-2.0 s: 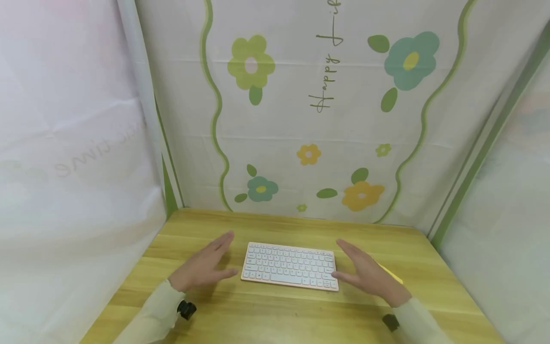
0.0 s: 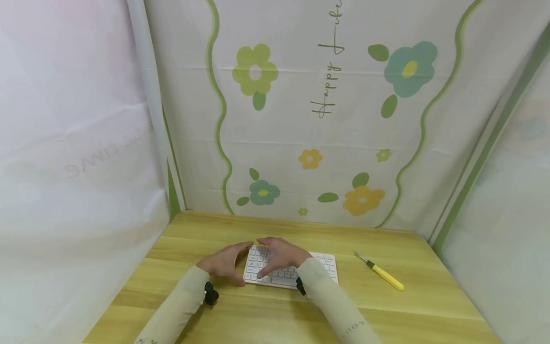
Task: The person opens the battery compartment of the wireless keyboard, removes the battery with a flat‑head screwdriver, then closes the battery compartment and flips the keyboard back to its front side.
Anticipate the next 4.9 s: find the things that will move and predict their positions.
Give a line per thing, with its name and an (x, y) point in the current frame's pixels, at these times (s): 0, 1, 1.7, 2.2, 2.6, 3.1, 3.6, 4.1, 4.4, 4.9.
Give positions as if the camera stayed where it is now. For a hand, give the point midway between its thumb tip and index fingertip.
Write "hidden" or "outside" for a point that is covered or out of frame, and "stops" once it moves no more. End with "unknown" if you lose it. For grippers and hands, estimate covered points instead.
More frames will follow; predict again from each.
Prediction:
pink and white wireless keyboard: (290, 268) (286, 261) (296, 259) (313, 249) (326, 239) (326, 232) (320, 231) (321, 230) (317, 234) (299, 239)
left hand: (249, 265) (255, 249) (265, 239) (280, 230) (281, 246) (296, 260) (306, 262) (304, 261) (288, 258) (256, 247)
right hand: (256, 261) (254, 250) (263, 245) (285, 225) (320, 205) (340, 194) (332, 191) (338, 192) (345, 203) (342, 234)

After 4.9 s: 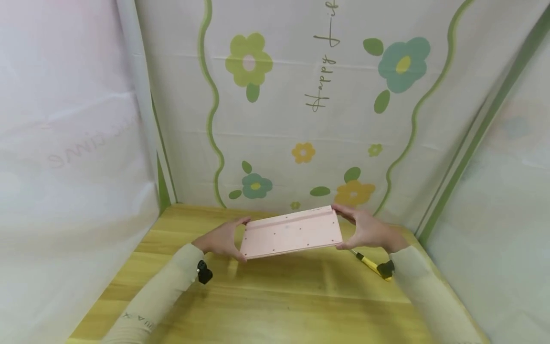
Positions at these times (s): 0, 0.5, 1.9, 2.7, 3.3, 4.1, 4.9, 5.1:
pink and white wireless keyboard: (291, 233) (280, 248) (283, 267) stops
small pink battery cover: (321, 211) (314, 233) (314, 254) stops
left hand: (248, 241) (239, 244) (245, 263) (240, 265) stops
right hand: (334, 228) (326, 253) (327, 274) (314, 256) stops

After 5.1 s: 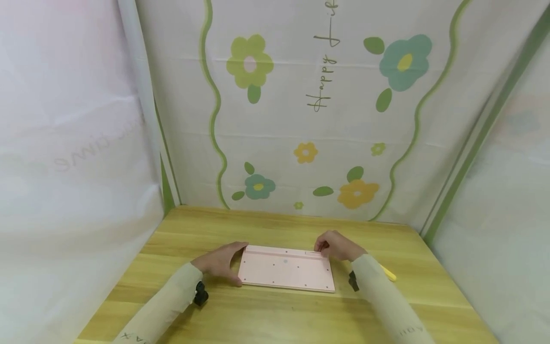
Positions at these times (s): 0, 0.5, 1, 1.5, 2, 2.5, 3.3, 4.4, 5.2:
yellow-handled screwdriver: (382, 268) (382, 268) (382, 268) (382, 268) (382, 268) (382, 268) (386, 262) (398, 257) (358, 243)
small pink battery cover: (315, 252) (319, 244) stops
right hand: (320, 256) (325, 246) (328, 245) (327, 241) (359, 241) (382, 263) (377, 269) (364, 251) (341, 247)

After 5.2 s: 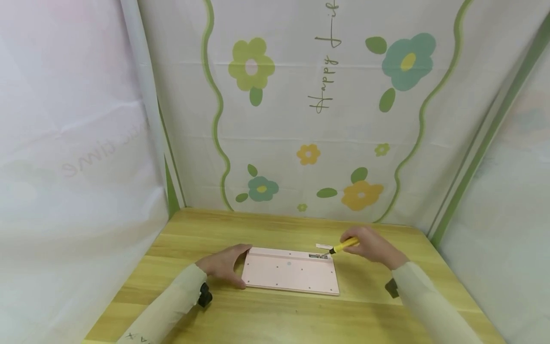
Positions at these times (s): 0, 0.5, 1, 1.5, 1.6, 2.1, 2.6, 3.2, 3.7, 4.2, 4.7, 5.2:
yellow-handled screwdriver: (345, 245) (333, 237) (329, 238) (333, 237) (336, 237) (348, 243) (351, 249) (352, 252) (353, 247) (367, 253) (378, 257) (375, 262)
right hand: (345, 250) (332, 244) (329, 245) (332, 245) (334, 246) (345, 249) (348, 252) (349, 252) (352, 249) (367, 254) (378, 261) (377, 267)

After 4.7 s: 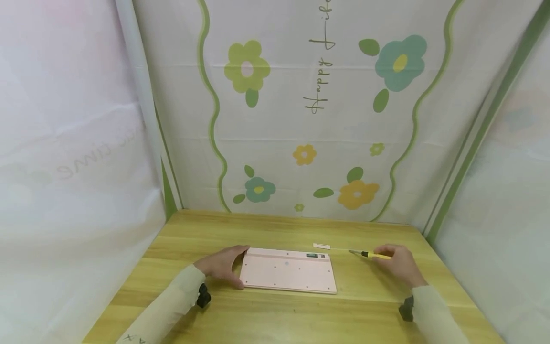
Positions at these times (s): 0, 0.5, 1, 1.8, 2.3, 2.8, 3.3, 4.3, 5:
small green battery: (312, 255) (312, 255) (312, 255) (312, 255) (312, 255) (312, 255) (312, 255) (314, 242) (298, 238)
right hand: (375, 259) (373, 265) (373, 266) (345, 259) (320, 259) (317, 261) (317, 262) (319, 244) (301, 240)

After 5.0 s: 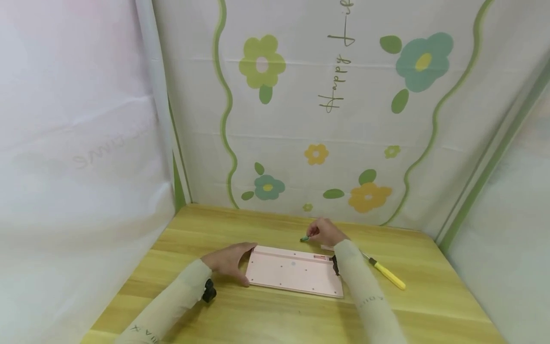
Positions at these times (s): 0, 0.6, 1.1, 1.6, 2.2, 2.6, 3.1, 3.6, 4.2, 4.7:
small pink battery cover: (329, 248) (329, 248) (329, 248) (329, 248) (329, 247) (329, 250) (329, 250) (324, 257) stops
right hand: (309, 241) (311, 245) (320, 241) (333, 245) (332, 250) (333, 251) (333, 250) (326, 257) (325, 258) (324, 262)

